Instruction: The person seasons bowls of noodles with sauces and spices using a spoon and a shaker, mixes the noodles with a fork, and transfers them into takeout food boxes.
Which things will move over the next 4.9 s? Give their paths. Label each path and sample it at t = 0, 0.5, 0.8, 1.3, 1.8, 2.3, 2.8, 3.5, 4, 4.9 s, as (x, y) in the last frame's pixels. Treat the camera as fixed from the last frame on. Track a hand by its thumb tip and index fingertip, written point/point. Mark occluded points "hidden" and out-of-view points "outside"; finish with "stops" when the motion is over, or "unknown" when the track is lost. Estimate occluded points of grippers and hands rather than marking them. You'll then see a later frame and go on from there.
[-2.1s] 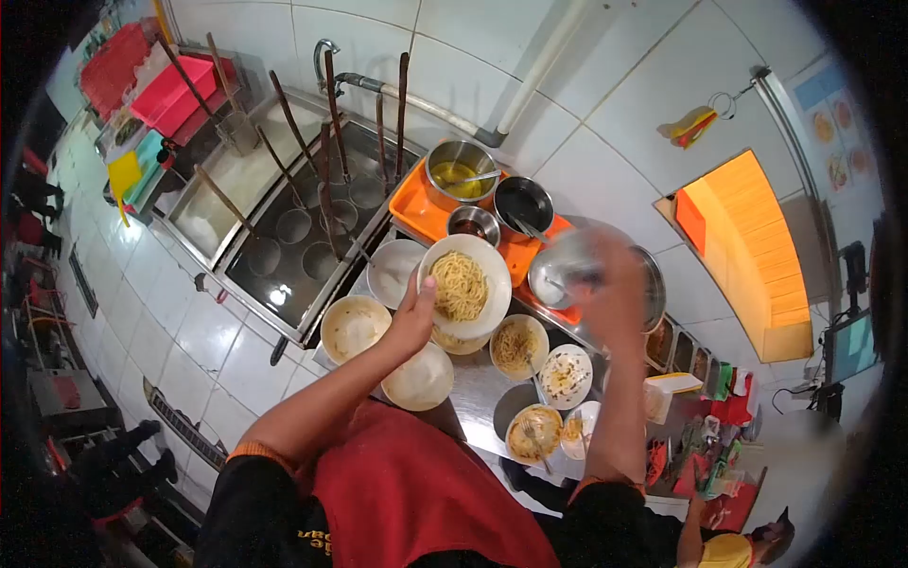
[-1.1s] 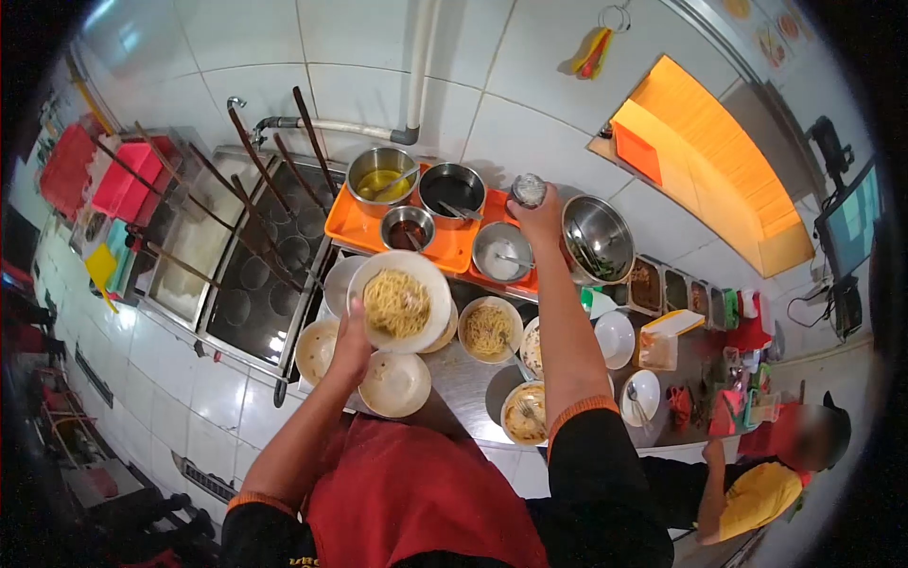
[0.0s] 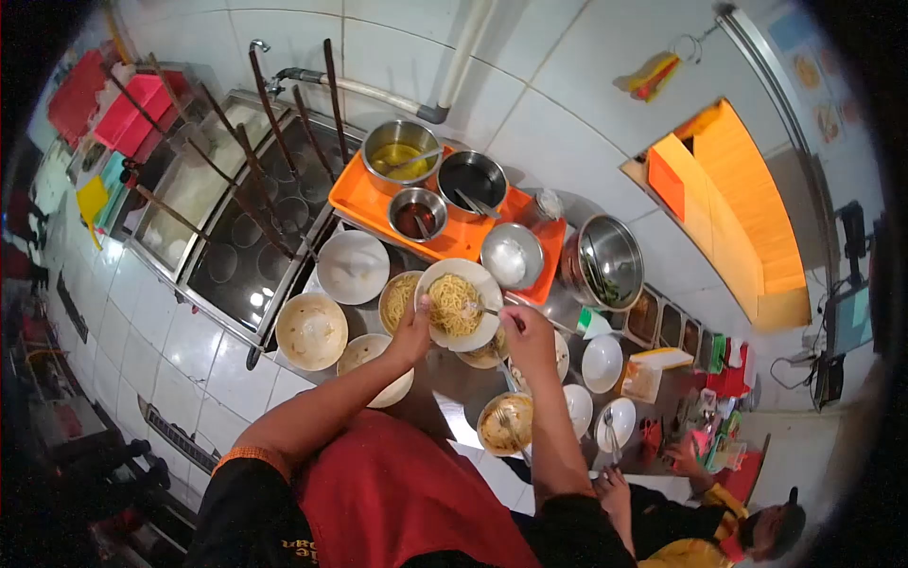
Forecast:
white noodle bowl: (458, 304) (389, 309) (364, 285) (370, 270) (443, 403) stops
cream noodle bowl: (485, 351) (485, 351) (485, 351) (485, 351) (485, 351) (485, 351) (485, 351) (487, 328) (491, 331) (510, 397)
small metal seasoning spoon: (485, 310) (510, 259) stops
metal fork: hidden hidden hidden hidden (498, 347) (485, 339) (517, 344) (505, 340) (530, 351) (547, 431)
left hand: (424, 294)/(427, 283) (352, 297)/(346, 274) (323, 277)/(321, 260) (332, 256)/(347, 265) (421, 374)/(421, 367) (416, 398)/(417, 397) (452, 355)/(446, 345) (467, 340)/(464, 334) (472, 337)/(461, 329) (486, 368)/(501, 363)
right hand: (513, 305)/(514, 302) (424, 228)/(436, 229) (427, 218)/(434, 219) (415, 253)/(417, 244) (506, 363)/(510, 359) (506, 348)/(506, 345) (545, 357)/(549, 359) (521, 343)/(524, 344) (550, 361)/(552, 363) (557, 446)/(560, 449)

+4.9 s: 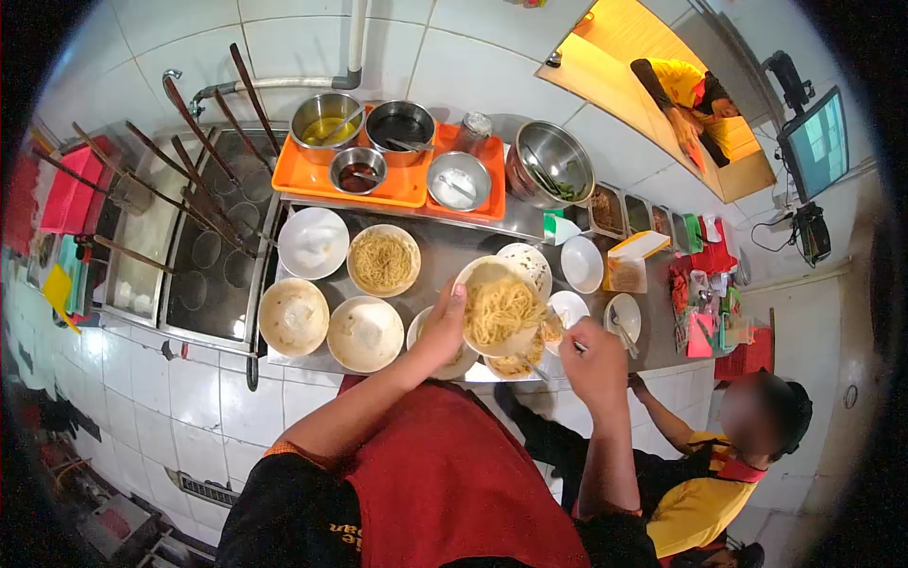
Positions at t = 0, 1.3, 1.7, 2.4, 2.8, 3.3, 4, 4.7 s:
cream noodle bowl: (498, 305) (526, 336) (552, 354) (610, 346) (634, 354) (623, 349) (623, 341) (643, 325)
metal fork: (546, 327) (559, 370) (583, 390) (665, 374) (645, 366) (659, 374) (672, 363) (682, 345)
left hand: (464, 280)/(479, 276) (505, 305)/(517, 292) (537, 322)/(541, 316) (596, 324)/(592, 321) (628, 331)/(624, 327) (617, 325)/(614, 320) (618, 317)/(613, 312) (637, 307)/(635, 303)
right hand: (562, 337)/(566, 339) (575, 389)/(576, 395) (591, 402)/(593, 405) (671, 388)/(672, 389) (650, 377)/(648, 377) (666, 383)/(666, 382) (678, 380)/(677, 379) (688, 356)/(688, 354)

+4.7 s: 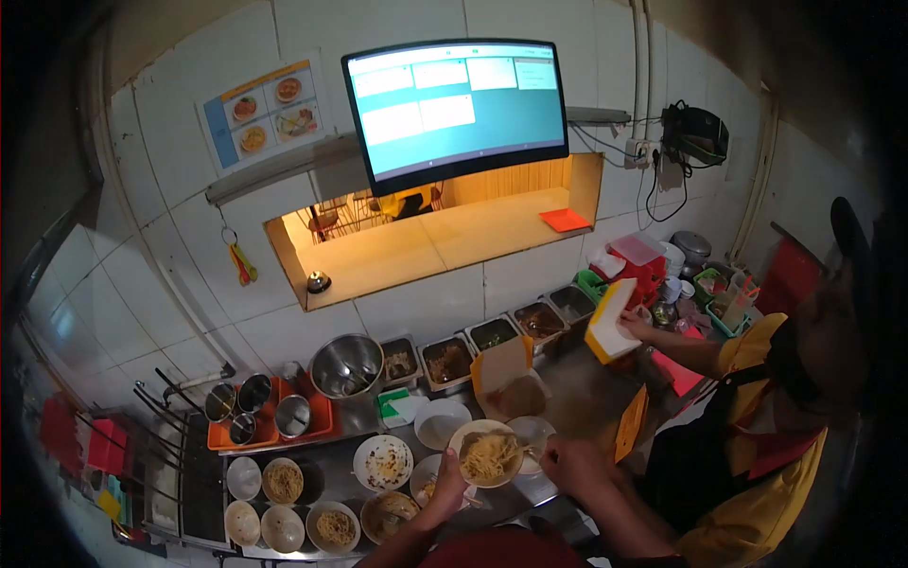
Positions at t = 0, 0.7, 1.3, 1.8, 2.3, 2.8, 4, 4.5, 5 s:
cream noodle bowl: (485, 453) (487, 450) (516, 422) (522, 404) (382, 451) (321, 466) (327, 471) stops
cream noodle bowl: (282, 481) (282, 481) (282, 481) (282, 481) (282, 481) (282, 481) (301, 479) (288, 474) (319, 491)
metal fork: (522, 453) (516, 460) (542, 441) (543, 439) (538, 442) hidden (293, 479) (285, 473) (321, 495)
left hand: (452, 445)/(467, 437) (458, 446)/(459, 435) (499, 422)/(496, 401) (500, 416)/(504, 387) (355, 449)/(356, 442) (318, 480)/(309, 472) (278, 481)/(283, 484) (262, 469)/(269, 469) (278, 486)/(303, 479)
right hand: (542, 458)/(546, 454) (529, 459)/(533, 462) (558, 438)/(561, 441) (557, 440)/(560, 438) (554, 437)/(558, 436) (554, 457)/(559, 457) (298, 476)/(301, 478) (291, 474)/(296, 477) (325, 497)/(332, 494)

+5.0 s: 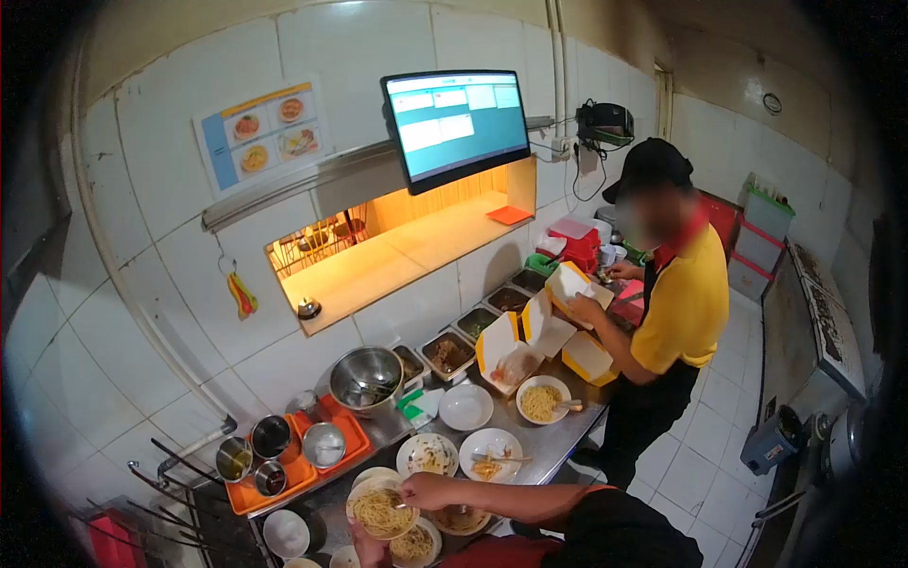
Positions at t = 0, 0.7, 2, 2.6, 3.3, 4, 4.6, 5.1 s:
cream noodle bowl: (383, 507) (494, 442) (513, 419) (515, 425) (531, 410) (537, 398) (560, 341) (568, 331)
metal fork: (399, 501) (517, 438) (541, 410) (550, 411) (556, 400) (554, 402) (584, 317) (588, 317)
left hand: (347, 515)/(366, 500) (458, 450)/(467, 441) (479, 425)/(481, 417) (480, 427)/(484, 419) (493, 414)/(501, 410) (507, 400)/(509, 398) (532, 348)/(535, 351) (542, 337)/(547, 343)
right hand: (405, 501)/(409, 497) (534, 435)/(533, 432) (555, 406)/(559, 405) (566, 408)/(571, 408) (572, 402)/(575, 399) (562, 400)/(567, 401) (594, 320)/(599, 318) (595, 319)/(598, 318)

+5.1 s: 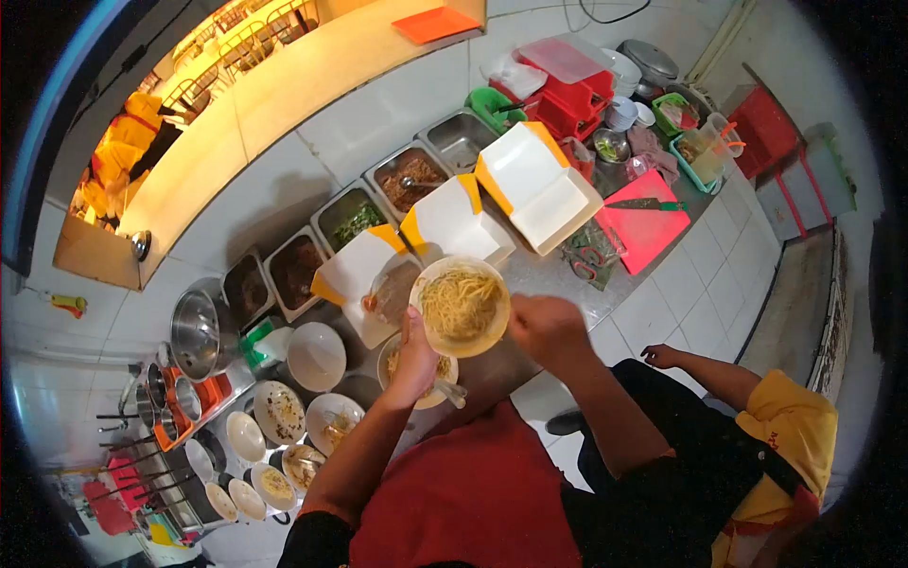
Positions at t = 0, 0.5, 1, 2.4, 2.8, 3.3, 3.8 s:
cream noodle bowl: (460, 305) (395, 318) (348, 338) (508, 291) (380, 325) (203, 453) (216, 449)
metal fork: (499, 305) (451, 311) (406, 334) (553, 327) (538, 319) (548, 318) hidden
yellow and white takeout box: (538, 187) (536, 186) (564, 238) (517, 277) stops
left hand: (407, 306)/(432, 295) (343, 326)/(374, 311) (306, 353)/(329, 332) (484, 288)/(484, 256) (338, 327)/(344, 314) (193, 468)/(194, 455) (208, 459)/(212, 450)
right hand: (510, 318)/(520, 313) (562, 218)/(566, 230) (589, 282)/(578, 292) (563, 336)/(559, 333) (568, 324)/(568, 327) (558, 334)/(557, 323) (489, 387)/(488, 381)

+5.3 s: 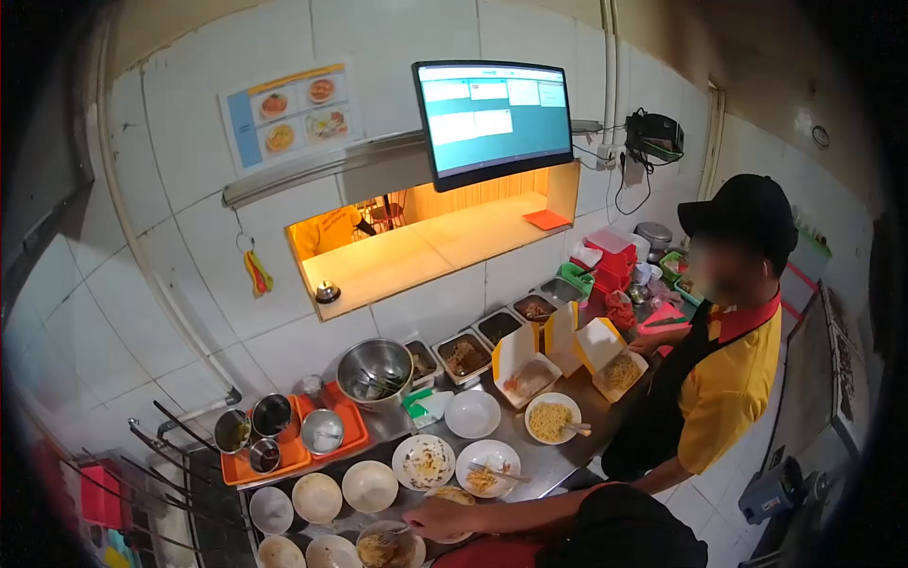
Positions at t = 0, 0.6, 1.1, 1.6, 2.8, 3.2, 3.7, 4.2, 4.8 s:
white noodle bowl: (389, 547) (410, 511) (470, 455) (505, 422) (504, 434) (540, 376) (571, 328) (572, 308) (451, 415)
metal fork: (397, 532) (433, 494) (500, 429) (536, 406) (544, 411) (574, 355) (591, 332) hidden hidden
left hand: (382, 525)/(377, 516) (411, 486)/(408, 476) (438, 463)/(446, 449) (468, 430)/(481, 420) (473, 435)/(490, 431) (513, 376)/(520, 377) (562, 326)/(550, 327) (572, 312)/(557, 304) (425, 432)/(420, 432)
right hand: (414, 526)/(417, 522) (458, 489)/(457, 483) (517, 431)/(519, 427) (555, 404)/(560, 400) (564, 414)/(570, 412) (589, 359)/(594, 359) (600, 333)/(603, 336) (602, 340)/(603, 339) (596, 340)/(598, 340)

